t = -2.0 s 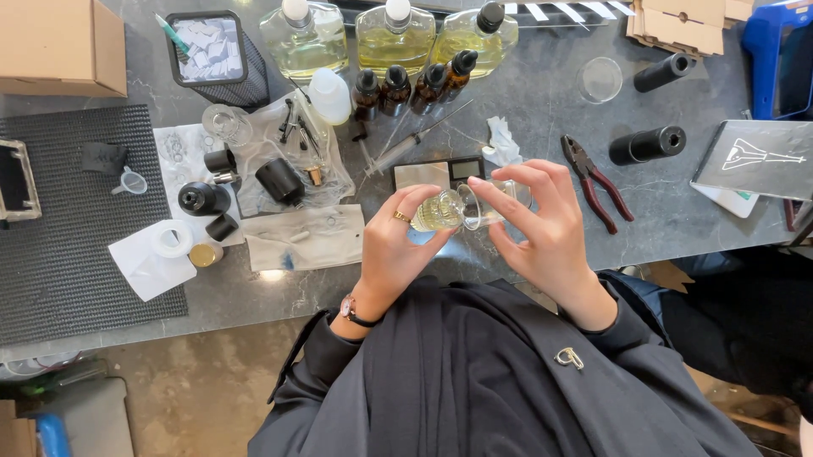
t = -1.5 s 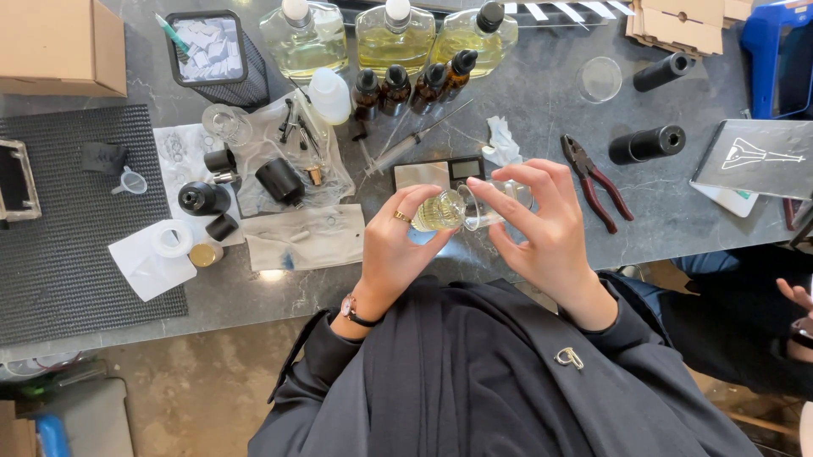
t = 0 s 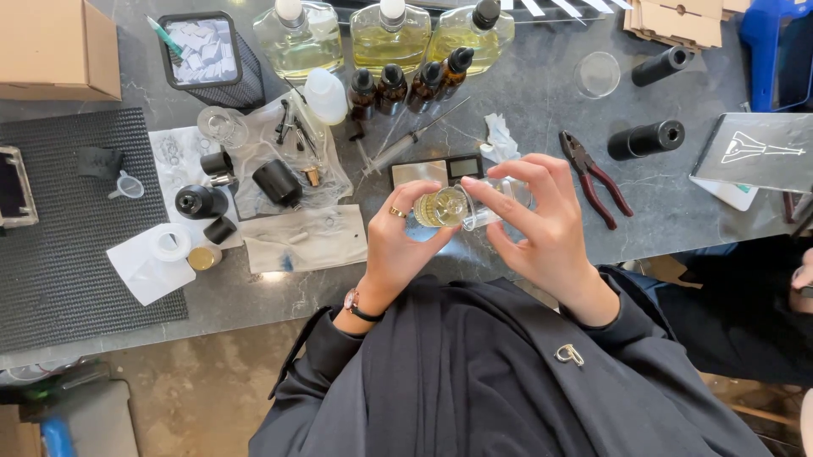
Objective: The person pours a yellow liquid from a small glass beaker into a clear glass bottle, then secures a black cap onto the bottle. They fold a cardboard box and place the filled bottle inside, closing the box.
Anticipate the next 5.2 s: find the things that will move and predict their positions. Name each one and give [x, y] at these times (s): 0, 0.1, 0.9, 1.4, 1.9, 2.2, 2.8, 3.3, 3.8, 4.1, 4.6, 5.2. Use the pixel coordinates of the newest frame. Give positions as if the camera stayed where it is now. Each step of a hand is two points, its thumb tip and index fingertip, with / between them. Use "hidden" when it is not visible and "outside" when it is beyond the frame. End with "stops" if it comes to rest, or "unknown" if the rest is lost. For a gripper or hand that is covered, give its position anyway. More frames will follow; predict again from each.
small clear glass perfume bottle: [438, 208] [438, 207] [434, 204] [440, 203] [440, 213] [442, 222] [446, 231] [445, 229] stops
small glass beaker: [493, 202] [492, 202] [485, 197] [487, 193] [551, 111] [534, 94] [525, 100] stops
gold spray pump with dip tube: hidden hidden hidden hidden [520, 202] [520, 202] [522, 199] [517, 213] [498, 228] [509, 218] [476, 229] [451, 238]
left hand: [455, 218]/[436, 190] [455, 217]/[435, 190] [451, 215]/[430, 187] [460, 215]/[436, 187] [455, 226]/[437, 196] [454, 235]/[441, 205] [458, 243]/[451, 215] [455, 243]/[449, 214] [453, 244]/[447, 216] [452, 245]/[443, 215] [453, 243]/[445, 214] [458, 242]/[447, 213]
right hand: [502, 207]/[465, 182] [501, 207]/[464, 182] [493, 205]/[462, 177] [490, 204]/[483, 167] [536, 129]/[559, 88] [522, 113]/[539, 78] [526, 192]/[526, 186] [511, 213]/[504, 210] [482, 224]/[480, 225] [493, 216]/[492, 210] [470, 218]/[471, 220] [458, 233]/[459, 234]

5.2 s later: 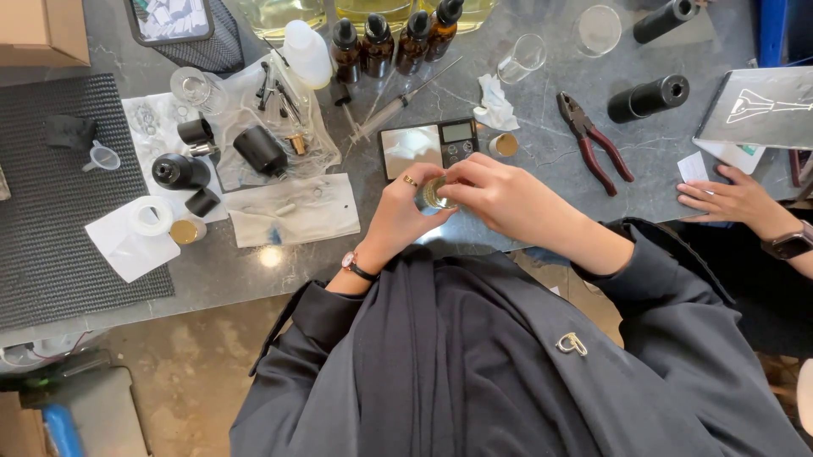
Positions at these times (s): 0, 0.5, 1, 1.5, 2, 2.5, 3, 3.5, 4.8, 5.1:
small clear glass perfume bottle: [434, 193] [436, 193] [440, 186] [437, 205] [435, 208] [444, 206] stops
wide black cylindrical pressing tool: [648, 99] [648, 99] [648, 99] [648, 99] [648, 99] [648, 99] [648, 99] [652, 100] [647, 125] [608, 135]
left hand: [454, 207]/[442, 176] [452, 205]/[446, 178] [456, 199]/[447, 169] [453, 220]/[447, 191] [452, 223]/[446, 193] [461, 232]/[458, 182] [462, 213]/[469, 192] [458, 207]/[468, 211] [457, 209]/[452, 214] [464, 214]/[449, 215]
right hand: [454, 193]/[455, 195] [441, 195]/[466, 188] [462, 185]/[467, 187] [467, 203]/[467, 207] [464, 215]/[460, 214] [455, 224]/[454, 200] [551, 145]/[549, 136] [644, 94]/[700, 75] [625, 120]/[669, 96] [584, 135]/[628, 108]

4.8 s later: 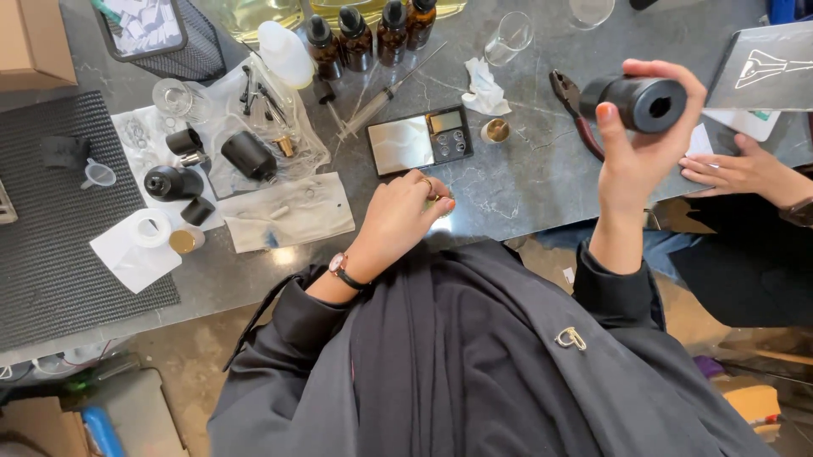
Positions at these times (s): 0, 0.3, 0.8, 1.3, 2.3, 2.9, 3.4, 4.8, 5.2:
wide black cylindrical pressing tool: [634, 103] [593, 116] [583, 128] [505, 184] [462, 207] hidden hidden [589, 123] [576, 121]
left hand: [448, 201]/[444, 206] [455, 206]/[440, 208] [450, 211]/[450, 209] [442, 195]/[447, 193] [437, 214]/[435, 192] [508, 205]/[503, 191] [486, 184]/[482, 192] [448, 226]/[435, 167] [444, 218]/[442, 181]
right hand: [606, 100]/[653, 71] [565, 119]/[609, 86] [560, 131]/[600, 98] [486, 202]/[507, 158] [436, 221]/[447, 192] [437, 215]/[448, 183] [436, 196]/[443, 170] [569, 100]/[605, 102] [558, 98]/[592, 98]

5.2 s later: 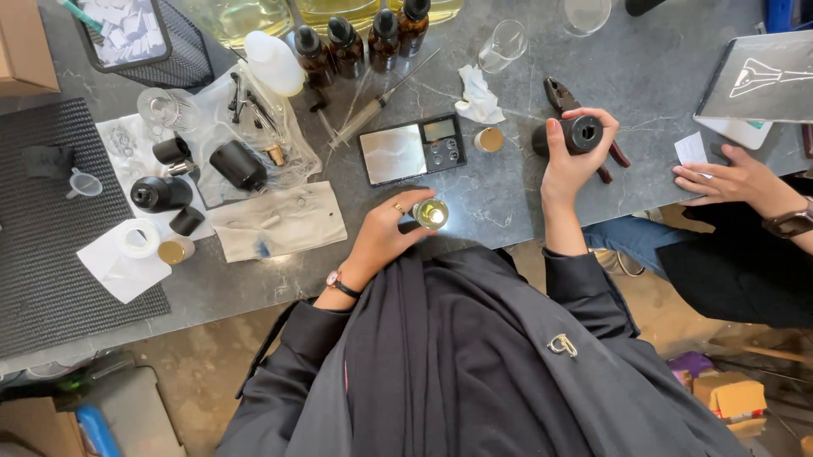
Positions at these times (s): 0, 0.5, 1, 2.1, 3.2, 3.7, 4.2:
small clear glass perfume bottle: [429, 213] [429, 215] [378, 185] [425, 204] [424, 206] stops
gold spray pump with dip tube: [436, 216] [435, 217] [381, 186] hidden hidden hidden hidden
gold-topped bottle cap: [489, 140] [489, 140] [484, 143] [437, 203] [430, 210] stops
left hand: [436, 230]/[434, 194] [437, 231]/[434, 196] [405, 208]/[380, 162] [438, 218]/[432, 184] stops
right hand: [550, 112]/[584, 113] [523, 153]/[541, 135] [481, 154]/[477, 134] [440, 210]/[428, 196] [430, 216]/[426, 202] [491, 200]/[499, 153] [515, 169]/[518, 143]

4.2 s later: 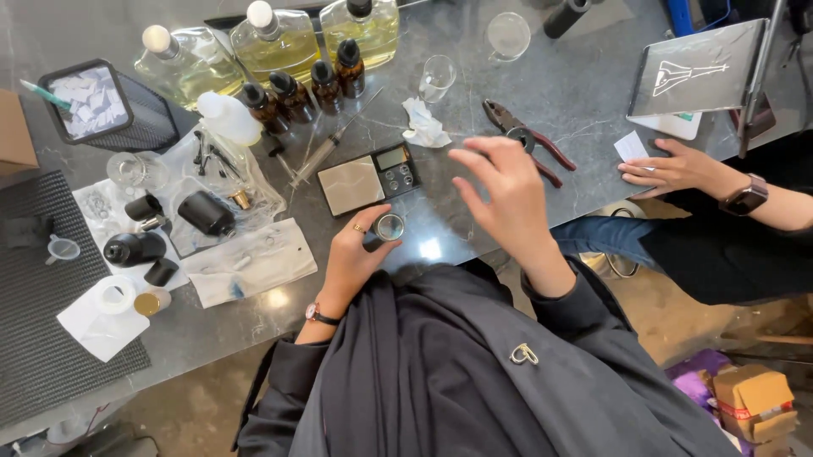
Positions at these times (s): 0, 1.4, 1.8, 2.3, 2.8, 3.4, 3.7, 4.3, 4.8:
small clear glass perfume bottle: [385, 228] [360, 223] stops
wide black cylindrical pressing tool: [516, 141] [516, 141] [524, 138] [576, 106] [578, 97] stops
gold-topped bottle cap: [390, 227] [365, 221] stops
red-handled pliers: [518, 132] [518, 132] [530, 123] [592, 91] stops
left hand: [398, 239]/[388, 206] [486, 193]/[469, 132] [534, 155]/[529, 111] [575, 134]/[572, 82] [427, 188]/[429, 151] outside outside outside outside
right hand: [457, 178]/[454, 153] [547, 159]/[569, 101] [536, 152]/[553, 116] [586, 122]/[605, 92] [583, 135]/[602, 94] outside outside outside outside

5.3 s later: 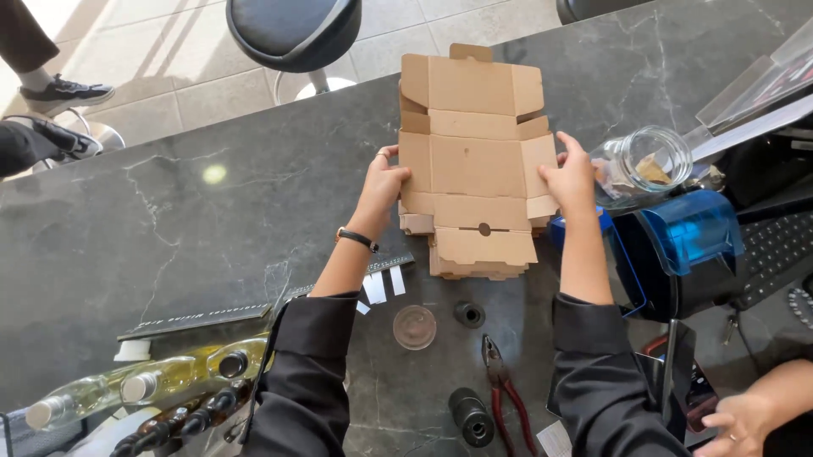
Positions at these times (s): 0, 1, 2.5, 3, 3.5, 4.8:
foldable cardboard box blank: [476, 155] [361, 388] [387, 379] [389, 379] [393, 387] [392, 398]
left hand: [405, 172]/[403, 151] outside outside outside outside outside
right hand: [541, 170]/[558, 136] outside outside/[434, 436] outside/[410, 429] outside/[416, 436] outside

